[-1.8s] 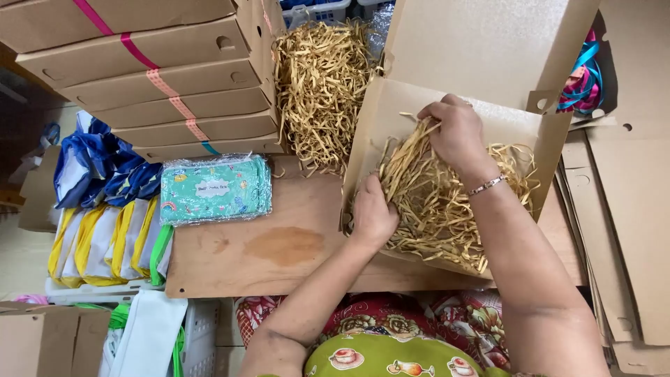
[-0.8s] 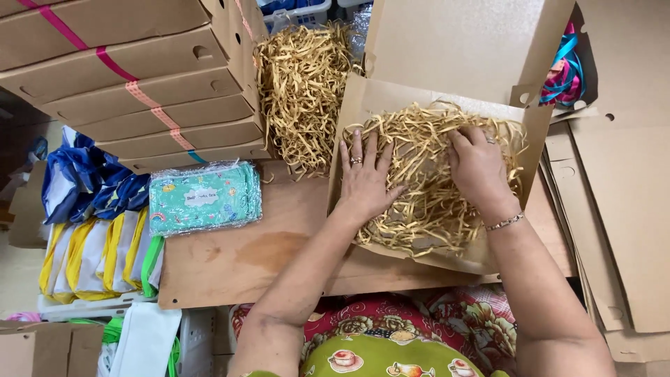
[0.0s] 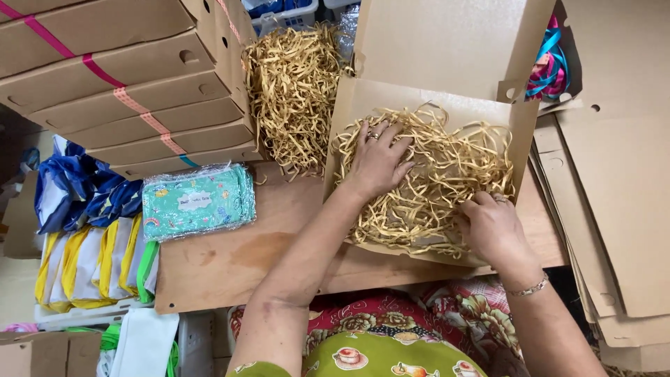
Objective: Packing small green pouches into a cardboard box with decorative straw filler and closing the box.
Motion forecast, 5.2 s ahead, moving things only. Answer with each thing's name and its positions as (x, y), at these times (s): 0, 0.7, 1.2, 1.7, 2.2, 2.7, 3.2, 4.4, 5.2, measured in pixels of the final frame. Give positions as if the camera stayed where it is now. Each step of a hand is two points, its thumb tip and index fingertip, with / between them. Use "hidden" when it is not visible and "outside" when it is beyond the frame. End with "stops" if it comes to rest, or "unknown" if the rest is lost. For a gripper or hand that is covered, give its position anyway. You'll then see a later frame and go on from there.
left hand: (412, 166)/(411, 141) (359, 195)/(337, 187) (360, 206)/(326, 182) (376, 234)/(365, 221) (377, 200)/(354, 179) (370, 176)/(358, 139) (403, 199)/(391, 161) (197, 213)/(157, 219) (199, 224)/(159, 242)
right hand: (458, 223)/(466, 216) (479, 215)/(501, 204) (483, 215)/(505, 198) (447, 250)/(455, 248) (445, 241)/(452, 238) (446, 243)/(453, 235) (457, 246)/(463, 231) (245, 208)/(241, 194) (223, 194)/(227, 191)

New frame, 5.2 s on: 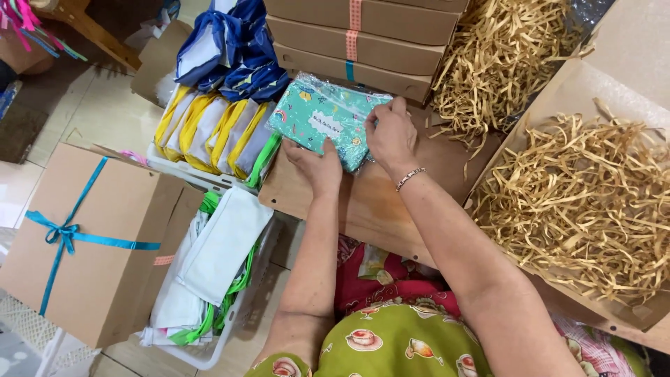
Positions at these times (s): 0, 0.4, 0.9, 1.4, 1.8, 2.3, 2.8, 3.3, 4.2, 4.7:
green patterned pouch in plastic wrap: (326, 124) (346, 141) (495, 183) (644, 250) (620, 249) (618, 250) (613, 249) (615, 251) (637, 252) (637, 252)
green patterned pouch in plastic wrap: hidden (313, 108) (313, 108) (313, 108) (313, 108) (313, 108) (313, 108) (313, 108) (333, 114) (343, 116)
left hand: (331, 143)/(286, 143) (328, 147)/(322, 146) (491, 185)/(500, 166) (638, 267)/outside (642, 288)/(641, 232) (637, 310)/(641, 241) (638, 313)/(644, 242) (642, 316)/(645, 242) (364, 121)/(356, 115) (310, 127)/(287, 113)
right hand: (367, 125)/(372, 124) (397, 151)/(399, 147) (548, 245)/(553, 234) (666, 311)/outside (660, 311)/(663, 313) (664, 313)/(668, 316) (662, 307)/(667, 305) (636, 323)/(653, 325) (443, 187)/(451, 179) (368, 142)/(392, 111)

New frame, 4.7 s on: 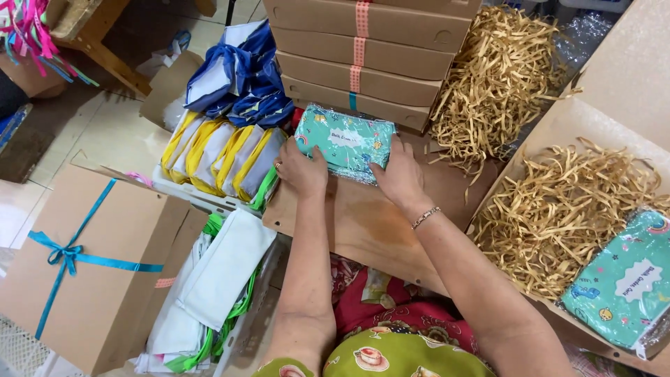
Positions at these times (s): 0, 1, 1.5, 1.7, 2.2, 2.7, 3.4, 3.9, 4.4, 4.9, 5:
green patterned pouch in plastic wrap: (344, 140) (365, 151) (450, 224) (509, 243) (612, 262) (603, 263) (599, 261) (605, 263) (622, 269) stops
left hand: (315, 151)/(293, 138) (321, 138)/(314, 137) (432, 172)/(438, 161) (494, 179)/(492, 152) (595, 254)/(598, 220) (572, 245)/(585, 240) (579, 248)/(585, 239) (611, 272)/(593, 241) (608, 280)/(606, 243) (380, 155)/(377, 150) (338, 149)/(315, 140)
right hand: (372, 167)/(394, 137) (413, 188)/(426, 173) (503, 261)/(505, 244) (553, 288)/(559, 281) (624, 308)/(639, 310) (656, 323)/outside outside outside outside (489, 237)/(490, 227) (438, 217)/(439, 203)

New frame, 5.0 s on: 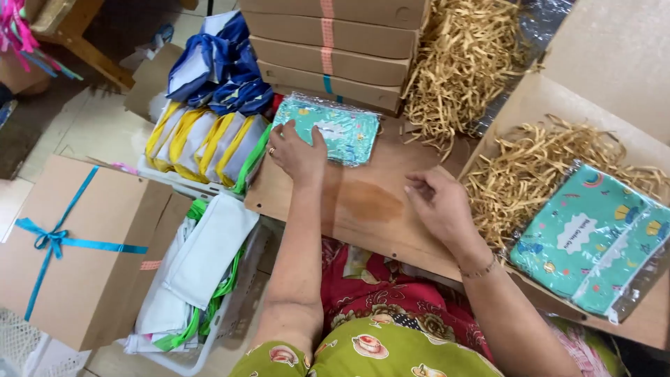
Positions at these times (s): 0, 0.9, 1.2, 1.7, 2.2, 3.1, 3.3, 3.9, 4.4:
green patterned pouch in plastic wrap: (327, 130) (331, 138) (346, 163) (461, 206) (539, 216) (554, 220) stops
green patterned pouch in plastic wrap: hidden hidden (316, 128) (316, 128) (316, 128) (316, 128) (316, 128) (324, 131) (338, 139)
left hand: (315, 132)/(293, 124) (285, 131)/(274, 126) (304, 129)/(294, 119) (447, 152)/(450, 149) (558, 233)/(556, 185) (549, 223)/(550, 201) (457, 161)/(459, 158) (302, 142)/(277, 125) (295, 121)/(287, 119)
right hand: (407, 192)/(408, 178) (360, 166)/(384, 144) (394, 170)/(407, 146) (497, 241)/(493, 236) (556, 250)/(577, 249) (566, 237)/(585, 235) (506, 209)/(516, 201) (358, 148)/(369, 138) (364, 152)/(370, 152)

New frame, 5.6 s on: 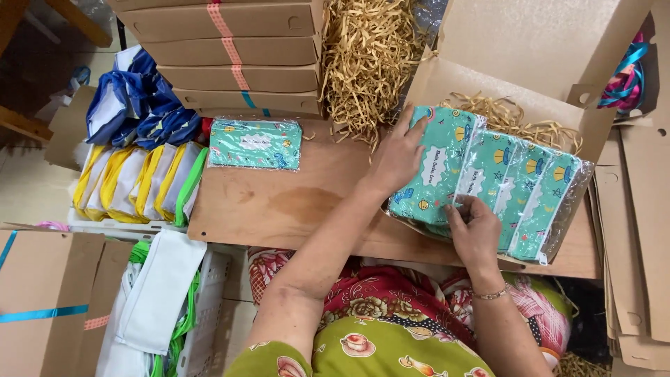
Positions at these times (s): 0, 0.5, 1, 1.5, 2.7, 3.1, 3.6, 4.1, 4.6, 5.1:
green patterned pouch in plastic wrap: (254, 143) (254, 143) (254, 143) (254, 143) (283, 169) (374, 178) (504, 149) (521, 115) (524, 111) (520, 123)
left hand: (420, 147)/(427, 119) (442, 180)/(431, 146) (447, 185)/(433, 151) (312, 138)/(308, 130) (236, 140)/(238, 137) (349, 132)/(323, 91) (439, 152)/(427, 125) (472, 100)/(467, 76) (474, 114)/(461, 88) (428, 101)/(395, 98)
right hand: (451, 207)/(457, 202) (441, 209)/(450, 201) (442, 212)/(465, 192) (393, 192)/(410, 173) (318, 181)/(347, 138) (389, 171)/(392, 170) (529, 172)/(526, 184) (549, 152)/(570, 145) (545, 148)/(564, 141) (567, 147)/(579, 141)

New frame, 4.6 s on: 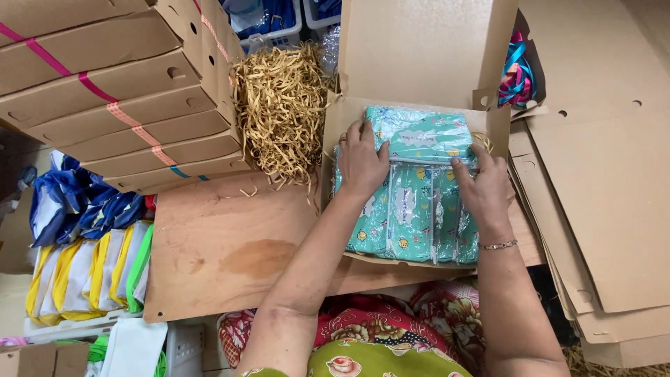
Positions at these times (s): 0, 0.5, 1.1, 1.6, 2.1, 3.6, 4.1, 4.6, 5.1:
cardboard box with hinged lid: (414, 178) (412, 185) (414, 199) (414, 198) (414, 198) (419, 192) (415, 194) (413, 198) (412, 202)
green patterned pouch in plastic wrap: (419, 137) (409, 151) stops
left hand: (386, 144)/(368, 123) (342, 141)/(318, 141) (355, 158)/(336, 155) (337, 123)/(337, 117) (304, 93)/(315, 113) (349, 91)/(327, 90) (352, 80)/(336, 96) (333, 96)/(318, 101) (333, 119)/(339, 96)
right hand: (455, 160)/(472, 149) (471, 156)/(484, 147) (479, 175)/(493, 153) (506, 142)/(497, 153) (494, 138)/(492, 151) (510, 110)/(493, 115) (489, 115)/(490, 114) (484, 117)/(491, 112) (497, 132)/(497, 126)

